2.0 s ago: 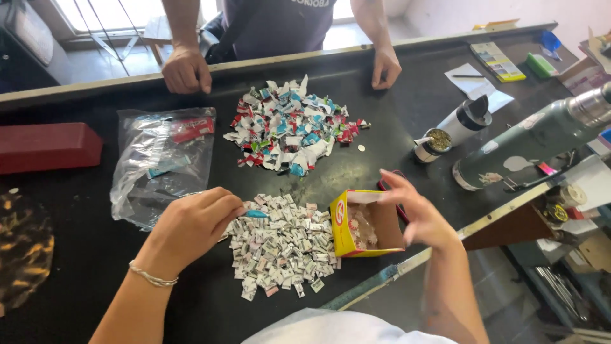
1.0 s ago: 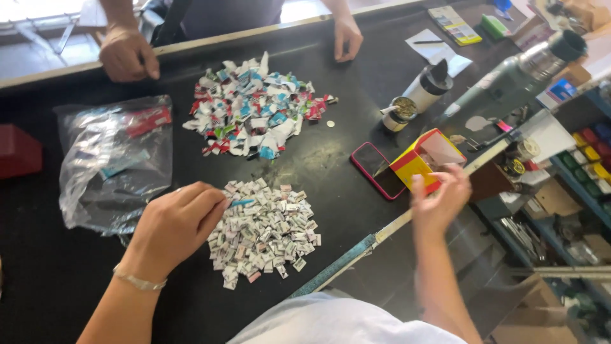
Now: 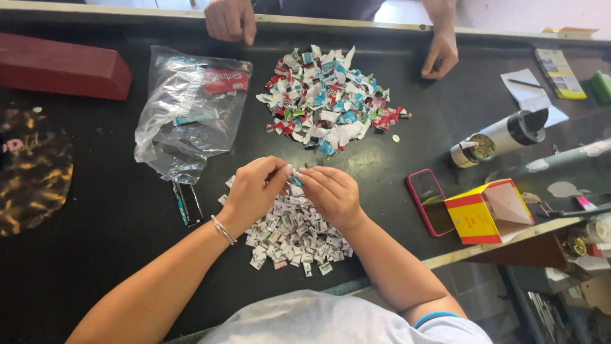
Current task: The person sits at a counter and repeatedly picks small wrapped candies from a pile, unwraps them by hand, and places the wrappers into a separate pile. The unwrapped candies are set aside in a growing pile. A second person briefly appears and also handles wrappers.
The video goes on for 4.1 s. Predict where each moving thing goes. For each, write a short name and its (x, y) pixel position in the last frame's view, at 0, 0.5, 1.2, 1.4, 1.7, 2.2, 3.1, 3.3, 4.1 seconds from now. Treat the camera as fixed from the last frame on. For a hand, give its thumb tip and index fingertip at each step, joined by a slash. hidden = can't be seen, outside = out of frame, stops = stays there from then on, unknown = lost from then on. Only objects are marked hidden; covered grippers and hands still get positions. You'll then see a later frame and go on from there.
blue candy wrapper packet: (296, 179) (301, 181) (296, 190) (288, 189) (293, 188) (283, 193) (303, 179) stops
left hand: (286, 167)/(287, 174) (282, 164)/(291, 168) (291, 174)/(288, 182) (288, 172)/(283, 176) (291, 175)/(286, 180) (279, 168)/(284, 176) (300, 188)/(302, 176) (291, 183)/(294, 179) (289, 188)/(289, 177)
right hand: (302, 183)/(297, 177) (299, 184)/(303, 174) (301, 190)/(300, 198) (289, 198)/(294, 195) (288, 196)/(292, 191) (294, 198)/(288, 197) (303, 181)/(307, 172) (300, 181)/(304, 176) (300, 184)/(301, 167)

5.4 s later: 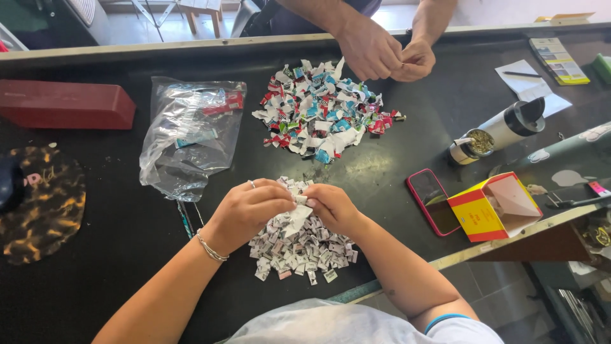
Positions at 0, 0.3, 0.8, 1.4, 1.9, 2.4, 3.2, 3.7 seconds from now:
blue candy wrapper packet: (298, 212) (298, 218) (297, 201) (299, 213) (313, 229) (303, 208) (304, 210) (272, 163)
left hand: (288, 202)/(291, 211) (289, 203)/(289, 212) (287, 205)/(286, 201) (290, 206)/(294, 209) (306, 218)/(309, 219) (295, 211)/(290, 206) (290, 212)/(275, 217) (268, 179)/(269, 166)
right hand: (309, 199)/(298, 201) (302, 200)/(294, 194) (305, 192)/(303, 194) (303, 199)/(293, 206) (296, 207)/(285, 209) (298, 215)/(296, 218) (297, 204)/(296, 205) (295, 219)/(295, 209)

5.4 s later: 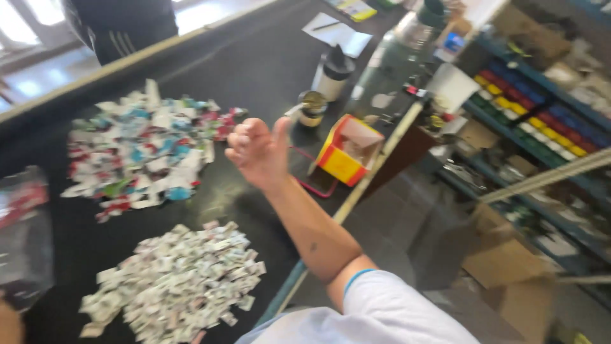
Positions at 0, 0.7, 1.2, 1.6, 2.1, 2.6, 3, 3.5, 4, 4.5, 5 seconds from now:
blue candy wrapper packet: hidden hidden (117, 265) (137, 265) (153, 263) (149, 271) (144, 267) (145, 265) (171, 225) (180, 202) (163, 214)
right hand: (283, 119)/(248, 130) (165, 231)/(166, 234) (157, 283)/(119, 254) (153, 265)/(148, 269) (152, 272)/(143, 269) (153, 267)/(148, 277) (151, 268)/(133, 266) (142, 260)/(148, 274) (167, 212)/(166, 230) (180, 186)/(160, 197) (159, 203)/(156, 218)

